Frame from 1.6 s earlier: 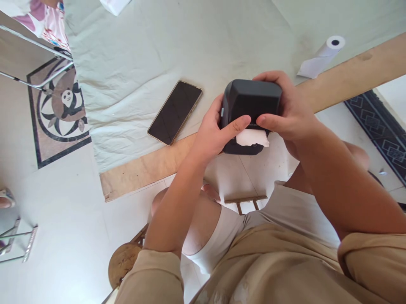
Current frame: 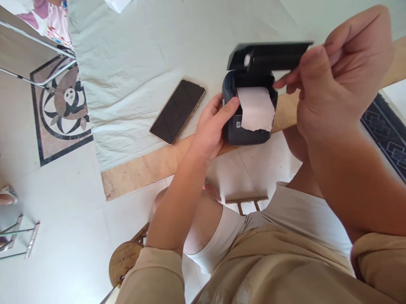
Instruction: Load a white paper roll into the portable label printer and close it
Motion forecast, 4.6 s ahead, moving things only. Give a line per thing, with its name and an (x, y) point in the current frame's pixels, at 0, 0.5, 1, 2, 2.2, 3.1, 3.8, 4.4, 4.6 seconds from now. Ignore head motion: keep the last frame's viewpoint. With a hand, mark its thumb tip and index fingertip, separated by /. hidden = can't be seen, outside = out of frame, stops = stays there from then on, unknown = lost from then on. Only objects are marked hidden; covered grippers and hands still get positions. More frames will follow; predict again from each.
white paper roll with torn end: (255, 105) (255, 107) (325, 90) (290, 77) (290, 77) hidden hidden hidden hidden
white paper roll: (337, 50) (337, 50) (337, 50) (335, 51) (335, 51) (264, 87) (258, 95) (253, 115) (256, 116)
left hand: (238, 93)/(241, 98) (241, 94)/(245, 98) (239, 92)/(244, 102) (237, 94)/(242, 103) (240, 95)/(243, 102) (239, 94)/(242, 100) (242, 97)/(242, 99) (251, 110)/(240, 104) (254, 120)/(244, 102)
right hand: (309, 47)/(318, 65) (257, 109)/(254, 94) (317, 87)/(311, 91) unknown

